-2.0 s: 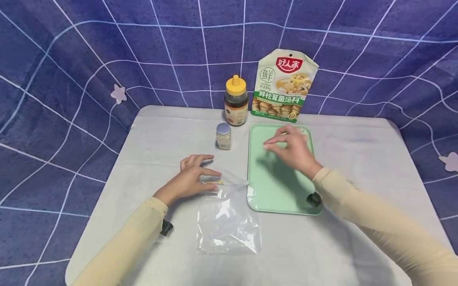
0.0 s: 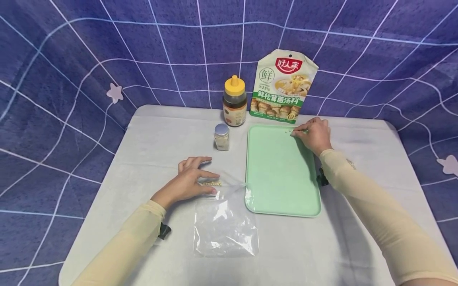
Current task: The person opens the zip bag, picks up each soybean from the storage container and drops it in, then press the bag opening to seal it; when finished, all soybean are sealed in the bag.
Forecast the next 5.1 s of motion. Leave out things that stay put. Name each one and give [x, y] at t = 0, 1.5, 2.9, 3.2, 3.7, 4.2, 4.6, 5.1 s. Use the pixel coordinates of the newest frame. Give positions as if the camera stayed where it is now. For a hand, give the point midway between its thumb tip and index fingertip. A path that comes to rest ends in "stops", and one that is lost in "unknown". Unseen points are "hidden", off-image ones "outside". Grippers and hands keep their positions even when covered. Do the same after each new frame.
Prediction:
small yellow soybean: hidden hidden [299, 146] [243, 169] [226, 172] hidden hidden hidden
right hand: [288, 133] [300, 134] [295, 145] [240, 168] [223, 170] [295, 127] [296, 132] [298, 134]

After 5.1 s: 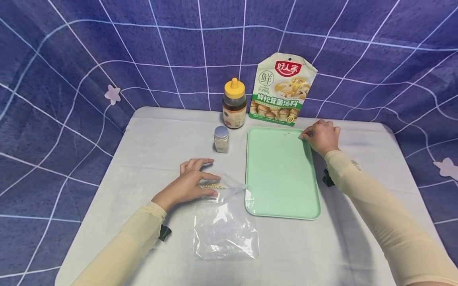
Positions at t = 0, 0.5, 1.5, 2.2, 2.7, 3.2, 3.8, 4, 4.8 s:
small yellow soybean: [300, 137] [239, 172] hidden hidden hidden hidden hidden hidden hidden
small yellow soybean: [289, 133] [289, 133] [289, 133] [288, 135] [252, 154] [229, 174] hidden hidden hidden
small yellow soybean: [286, 134] [286, 134] [286, 134] [286, 134] [286, 134] [286, 134] [286, 134] [284, 136] [265, 142]
right hand: [297, 136] [237, 171] [285, 133] [284, 133] [248, 154] [227, 174] [284, 133] [280, 135] [261, 142]

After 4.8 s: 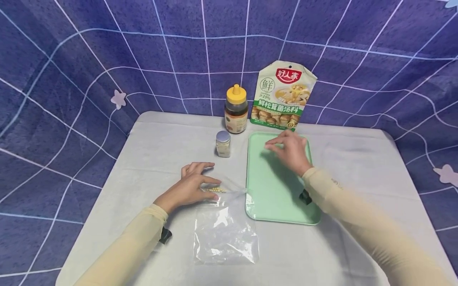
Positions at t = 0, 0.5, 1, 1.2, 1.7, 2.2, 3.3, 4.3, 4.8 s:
clear plastic zip bag: [226, 225] [227, 225] [226, 225] [227, 226] [227, 226] [227, 226] [215, 199] [231, 200] [237, 195]
small yellow soybean: [266, 146] [222, 182] hidden hidden hidden hidden hidden hidden hidden
left hand: [215, 190] [216, 190] [215, 190] [214, 190] [215, 190] [211, 192] [197, 173] [233, 174] [232, 171]
right hand: [262, 146] [219, 184] [227, 180] [237, 177] [238, 190] [236, 185] [250, 168] [243, 171] [240, 172]

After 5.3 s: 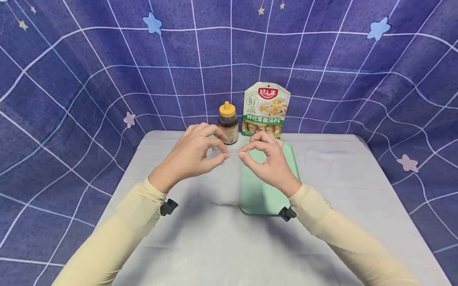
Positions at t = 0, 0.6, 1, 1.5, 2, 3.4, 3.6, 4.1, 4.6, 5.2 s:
clear plastic zip bag: [229, 177] [235, 175] [235, 177] [236, 175] [236, 175] [237, 170] [237, 169] [238, 169] [237, 169] [233, 171]
left hand: [222, 155] [226, 154] [223, 155] [220, 155] [223, 155] [212, 153] [207, 151] [209, 147] [221, 146] [221, 148]
right hand: [235, 154] [235, 153] [235, 154] [239, 152] [238, 154] [244, 146] [246, 145] [247, 145] [241, 148] [244, 149]

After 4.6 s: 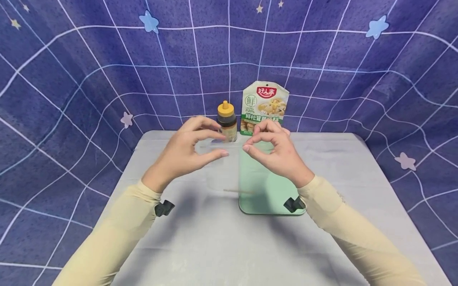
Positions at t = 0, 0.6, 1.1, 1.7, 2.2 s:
clear plastic zip bag: [236, 169] [232, 171] [230, 169] [227, 167] [207, 197]
left hand: [220, 146] [220, 149] [216, 148] [187, 148] [166, 180]
right hand: [240, 148] [243, 149] [248, 144] [256, 144] [243, 177]

